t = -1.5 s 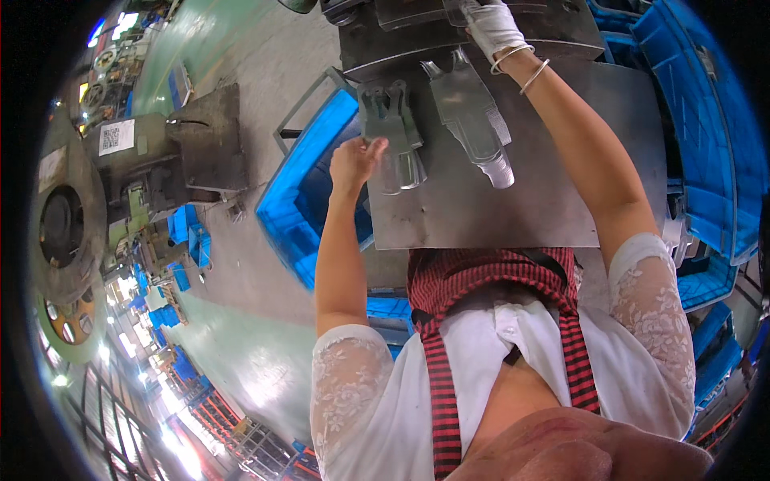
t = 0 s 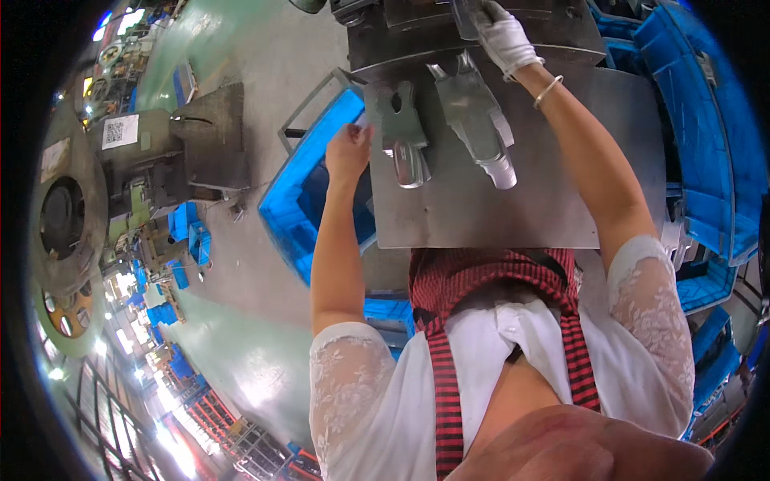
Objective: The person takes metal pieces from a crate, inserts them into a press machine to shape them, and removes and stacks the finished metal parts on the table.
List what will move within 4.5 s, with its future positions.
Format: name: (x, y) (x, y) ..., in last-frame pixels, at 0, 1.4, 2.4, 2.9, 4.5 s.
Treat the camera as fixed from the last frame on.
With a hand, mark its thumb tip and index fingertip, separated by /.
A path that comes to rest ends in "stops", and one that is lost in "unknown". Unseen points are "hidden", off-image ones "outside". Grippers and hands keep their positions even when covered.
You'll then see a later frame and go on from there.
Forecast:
forked metal plate: (466, 16) (464, 110) hidden hidden hidden
forked metal plate: (401, 126) (456, 17) (467, 109) hidden hidden
forked metal plate: hidden (359, 113) (462, 18) (467, 125) hidden
forked metal plate: hidden (398, 134) (398, 134) (435, 39) (451, 3)
left hand: (378, 141)/(367, 156) (345, 116)/(356, 121) (395, 146)/(378, 153) (416, 44)/(419, 51) outside/(444, 9)
right hand: (478, 25)/(474, 13) (455, 13)/(454, 13) (457, 15)/(454, 12) (516, 85)/(513, 77) (462, 16)/(464, 12)

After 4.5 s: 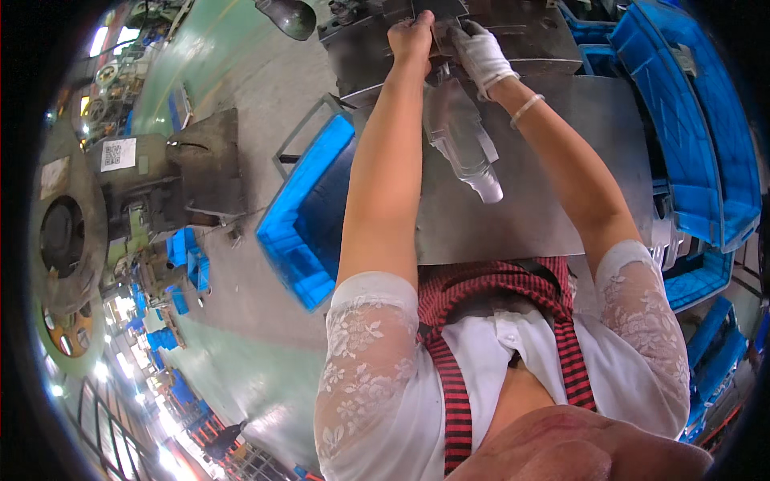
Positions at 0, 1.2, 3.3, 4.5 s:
stack of shaped metal plates: (462, 135) (462, 135) (458, 131) (727, 125)
forked metal plate: (443, 18) (463, 27) hidden hidden
left hand: (430, 12)/(436, 24) (446, 25)/(451, 34) (426, 100)/(421, 90) (680, 120)/(688, 86)
right hand: (453, 31)/(455, 26) (470, 37)/(466, 40) (453, 114)/(459, 86) unknown

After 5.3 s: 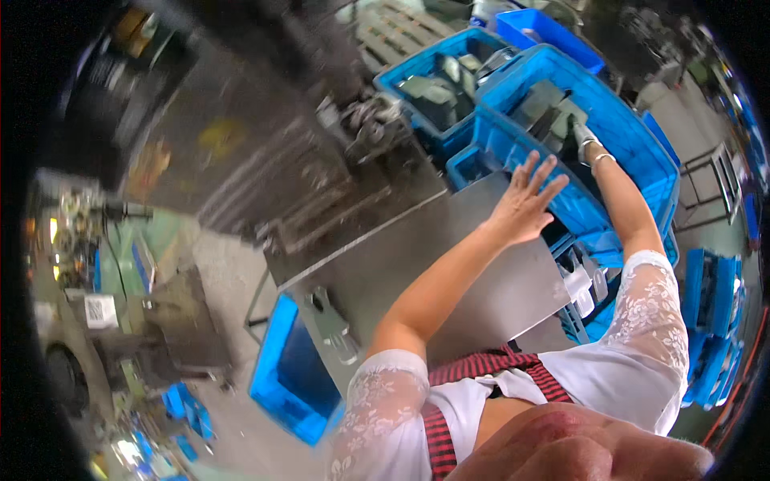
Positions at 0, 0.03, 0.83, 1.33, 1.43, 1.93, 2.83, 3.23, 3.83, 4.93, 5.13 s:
stack of shaped metal plates: (553, 115) (551, 113) (569, 128) stops
forked metal plate: (327, 320) (327, 320) (327, 320) (320, 303) (330, 284) (345, 301) (370, 299) (374, 301) (335, 247) (329, 251) (373, 305)
forked metal plate: hidden hidden hidden hidden hidden hidden (334, 294) (332, 298) (330, 307) (329, 258) (345, 213)
left hand: (549, 219)/(561, 180) (545, 228)/(558, 189) (342, 306)/(342, 314) (325, 299)/(331, 302) (335, 281)/(343, 287) (349, 298)/(354, 308) (337, 307)/(328, 307) (338, 314)/(331, 315) (323, 317)/(328, 322) (316, 278)/(326, 279) (332, 228)/(337, 234)
right hand: (574, 113)/(566, 128) (570, 115)/(560, 130) (377, 303)/(379, 305) (349, 319)/(352, 313) (363, 300)/(365, 295) (373, 314)/(378, 313) (398, 304)/(397, 296) (397, 301)/(403, 300) (370, 237)/(369, 233) (365, 238)/(360, 223) (413, 297)/(415, 291)

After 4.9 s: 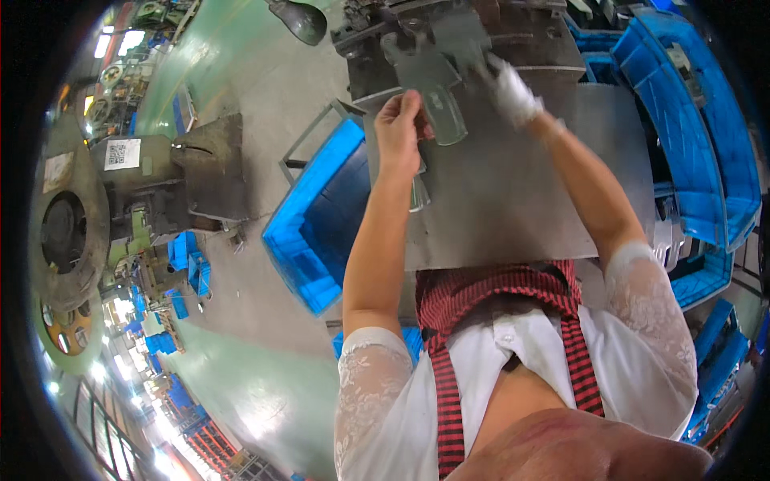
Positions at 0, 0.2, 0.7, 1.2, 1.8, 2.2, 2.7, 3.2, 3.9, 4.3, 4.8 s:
forked metal plate: (462, 38) (470, 141) (464, 166) (464, 166) (464, 166) (464, 166) hidden hidden hidden hidden hidden
forked metal plate: (426, 77) (459, 39) (448, 22) (478, 47) (515, 85) (479, 122) (470, 162) (470, 162) (470, 162) hidden hidden
forked metal plate: hidden hidden hidden hidden (362, 188) (362, 188) (387, 164) (458, 33) (453, 25) (473, 158) (470, 163)
forked metal plate: hidden hidden hidden hidden hidden hidden (406, 161) (394, 158) (362, 140) (432, 62) (451, 17)
left hand: (407, 87)/(418, 95) (443, 44)/(446, 54) (403, 87)/(377, 85) outside unknown
right hand: (469, 75)/(466, 61) (497, 164)/(498, 161) (445, 40)/(446, 41) (462, 31)/(461, 23) (517, 120)/(511, 110) (497, 150)/(493, 150) (502, 164)/(509, 167) (466, 60)/(461, 56) (453, 32)/(457, 44) (497, 181)/(499, 174) (460, 37)/(457, 34)

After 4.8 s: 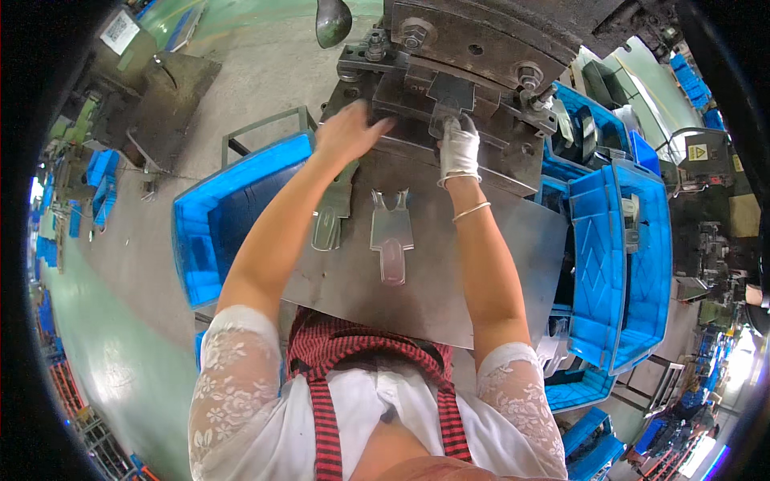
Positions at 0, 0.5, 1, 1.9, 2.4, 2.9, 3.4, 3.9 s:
forked metal plate: (451, 95) (447, 106) (389, 234) (389, 234) hidden hidden hidden hidden
forked metal plate: (333, 202) (320, 161) (458, 95) (406, 205) (389, 230) (389, 230) hidden hidden
forked metal plate: hidden (335, 203) (344, 181) (365, 139) (448, 94) (446, 100) (390, 233) (390, 233)
forked metal plate: hidden hidden hidden (331, 212) (323, 198) (317, 187) (444, 117) (448, 91)
left hand: (386, 125)/(361, 121) (310, 167)/(313, 174) (430, 94)/(426, 102) (340, 150)/(341, 156) (422, 94)/(411, 100) (308, 188)/(301, 194) (424, 115)/(421, 124) (337, 183)/(315, 167)
right hand: (446, 115)/(445, 111) (451, 120)/(451, 117) (449, 142)/(439, 147) (414, 229)/(415, 219) (444, 113)/(438, 112) (449, 107)/(445, 109) (436, 220)/(436, 216) (447, 111)/(444, 109)

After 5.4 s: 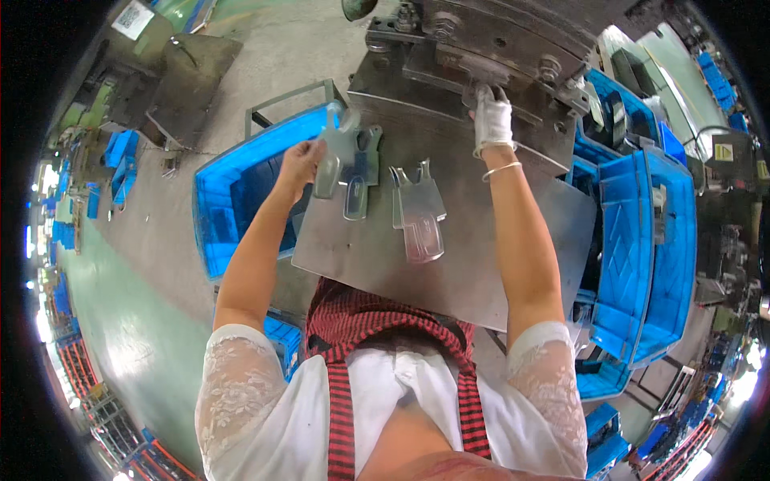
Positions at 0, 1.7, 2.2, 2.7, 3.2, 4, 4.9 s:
forked metal plate: (481, 78) (412, 200) hidden hidden hidden hidden hidden
forked metal plate: (337, 146) (462, 124) (409, 191) (407, 191) (407, 191) (407, 191) hidden
forked metal plate: (362, 170) (362, 170) (362, 170) (314, 154) (473, 69) (461, 92) (405, 188)
forked metal plate: hidden hidden hidden (352, 169) (352, 169) (368, 108) (472, 65)
left hand: (323, 146)/(322, 157) (408, 238)/(428, 227) (409, 200)/(387, 176) (322, 159)/(311, 148) (353, 177)/(327, 150) (352, 119)/(355, 116) (355, 181)/(333, 166)
right hand: (473, 82)/(474, 78) (480, 161)/(475, 153) (413, 231)/(437, 209) (437, 192)/(447, 178) (470, 93)/(464, 95) (459, 132)/(457, 127) (470, 84)/(468, 83)

